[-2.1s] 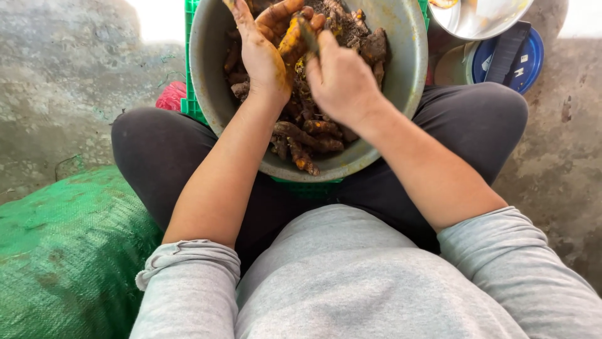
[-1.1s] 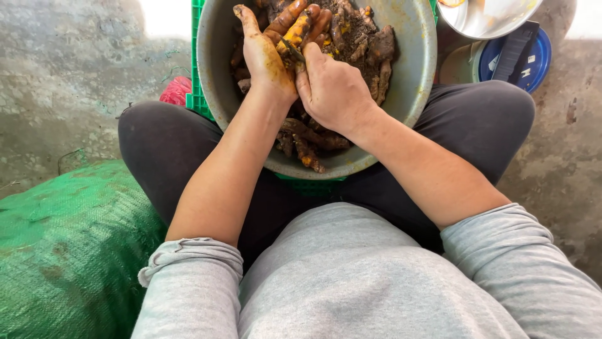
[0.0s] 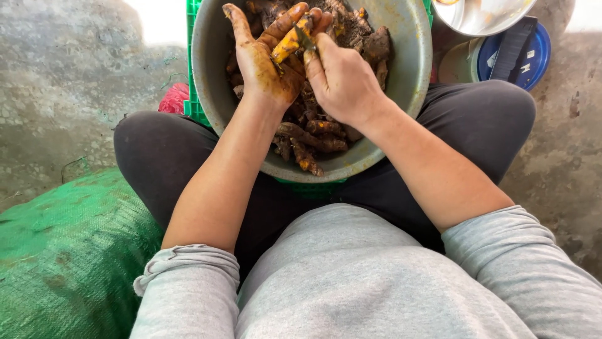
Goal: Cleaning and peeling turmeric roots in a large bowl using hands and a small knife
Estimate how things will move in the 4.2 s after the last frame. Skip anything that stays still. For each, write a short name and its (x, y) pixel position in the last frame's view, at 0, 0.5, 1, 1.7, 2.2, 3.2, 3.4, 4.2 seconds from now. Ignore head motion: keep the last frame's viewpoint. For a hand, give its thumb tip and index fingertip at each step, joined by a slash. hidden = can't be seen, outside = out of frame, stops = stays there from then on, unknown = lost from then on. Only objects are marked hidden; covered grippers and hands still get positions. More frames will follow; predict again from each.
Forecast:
partly peeled turmeric root: (292, 40) (296, 41) (296, 40) (298, 37) (299, 43) (296, 54) (302, 54) (300, 31)
small knife with wooden handle: (307, 40) (321, 15) (316, 30) (311, 40) (313, 41) (311, 42) (312, 28) (320, 30)
left hand: (230, 8)/(301, 9) (233, 6)/(301, 17) (290, 44)/(299, 3) (293, 59)/(312, 10) (298, 55)/(304, 8) (304, 61)/outside (308, 62)/outside (296, 33)/(300, 13)
right hand: (313, 51)/(312, 65) (322, 32)/(328, 47) (321, 42)/(327, 2) (316, 50)/(315, 5) (315, 47)/(309, 2) (312, 48)/(305, 8) (316, 43)/(305, 8) (319, 43)/(306, 15)

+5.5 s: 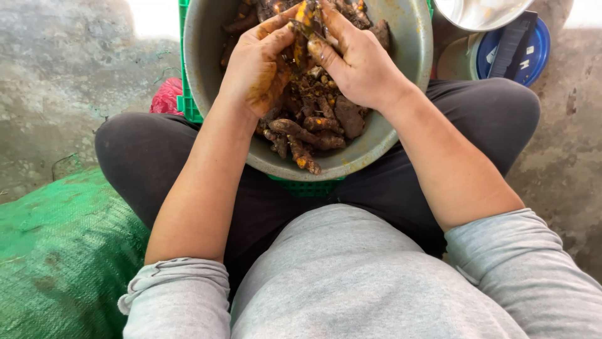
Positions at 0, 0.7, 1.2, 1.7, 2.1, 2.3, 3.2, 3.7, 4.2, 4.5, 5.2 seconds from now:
small knife with wooden handle: (311, 34) (314, 18) (307, 35) (314, 27) (319, 9) (314, 19) (319, 25) (328, 9) (325, 30) (320, 24) (315, 19)
left hand: (295, 29)/(302, 6) (296, 29)/(303, 8) (291, 27)/(298, 5) (296, 28)/(301, 7) (299, 31)/(302, 9) (298, 28)/(303, 8) (292, 28)/(299, 14) (299, 29)/(307, 10) (288, 25)/(294, 12) (293, 31)/(299, 17) (294, 29)/(299, 18)
right hand: (313, 38)/(308, 3) (315, 27)/(301, 9) (309, 43)/(307, 2) (311, 36)/outside (322, 22)/outside (315, 29)/outside (314, 33)/outside (326, 21)/(319, 24) (324, 44)/(304, 15) (320, 42)/(313, 6) (321, 35)/(306, 9)

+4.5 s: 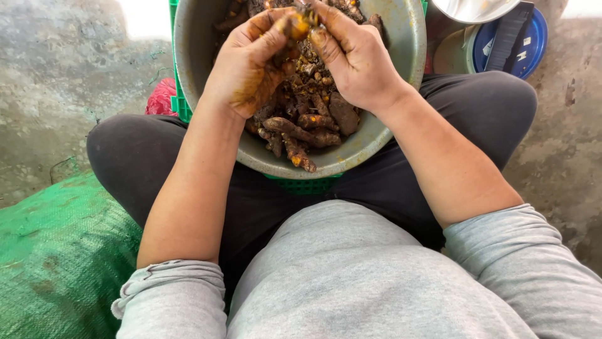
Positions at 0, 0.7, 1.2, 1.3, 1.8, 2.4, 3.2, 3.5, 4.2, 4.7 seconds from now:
small knife with wooden handle: (313, 21) (308, 16) (310, 29) (306, 27) (322, 46) (335, 57) (313, 45) (320, 32) (309, 42) (309, 43)
left hand: (287, 29)/(293, 15) (288, 26)/(293, 16) (291, 24)/(291, 14) (291, 25)/(293, 15) (299, 30)/(286, 17) (297, 31)/(283, 4) (282, 14)/(270, 4) (286, 21)/(294, 15) (288, 47)/(299, 5) (289, 41)/(293, 8)
right hand: (313, 39)/(306, 3) (314, 33)/(298, 6) (314, 40)/(303, 8) (312, 43)/(304, 2) (317, 30)/(303, 7) (319, 20)/(304, 16) (318, 54)/(302, 40) (316, 40)/(313, 4) (310, 51)/(315, 1) (309, 47)/(308, 10)

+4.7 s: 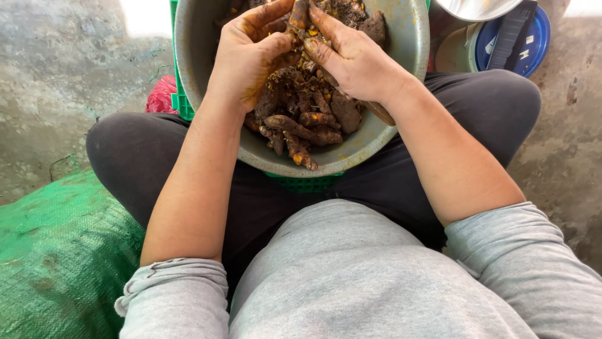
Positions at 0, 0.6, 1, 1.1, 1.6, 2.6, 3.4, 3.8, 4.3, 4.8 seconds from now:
small knife with wooden handle: (310, 40) (310, 25) (330, 5) (324, 7) (309, 32) (301, 29) outside (322, 0) outside (301, 31)
left hand: (291, 37)/(294, 4) (294, 24)/(295, 5) (286, 31)/(289, 19) (286, 30)/(286, 19) (286, 31)/(285, 13) (285, 29)/(282, 13) (283, 33)/(279, 16) (281, 32)/(277, 16) (286, 32)/(287, 12) (281, 32)/(289, 21)
right hand: (310, 43)/(310, 6) (316, 33)/(329, 50) (337, 13)/(338, 29) (332, 21)/(333, 41) (314, 37)/(321, 48) (311, 42)/(324, 51) (325, 15)/(322, 29) (322, 14)/(323, 29) (319, 8)/(315, 19) (316, 41)/(317, 46)

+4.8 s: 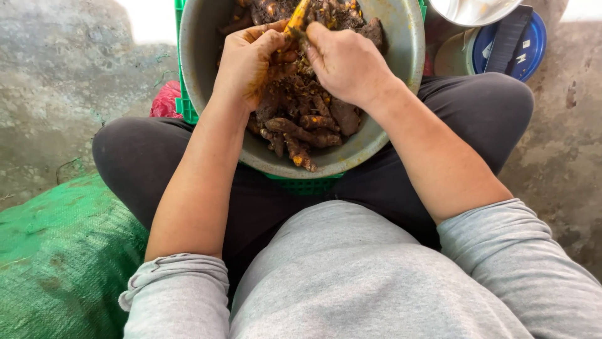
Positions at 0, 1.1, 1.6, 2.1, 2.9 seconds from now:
partly peeled turmeric root: (295, 20) (291, 32) (295, 29) (288, 23) (294, 28)
small knife with wooden handle: (301, 35) (298, 31) (319, 12) (314, 13) (307, 22)
left hand: (282, 36)/(289, 25) (277, 34)/(291, 38) (280, 35)/(290, 23) (273, 29)/(283, 26) (292, 33)/(300, 23)
right hand: (316, 45)/(317, 49) (309, 41)/(314, 54) (324, 23)/(324, 31) (317, 23)/(324, 38) (308, 38)/(320, 51)

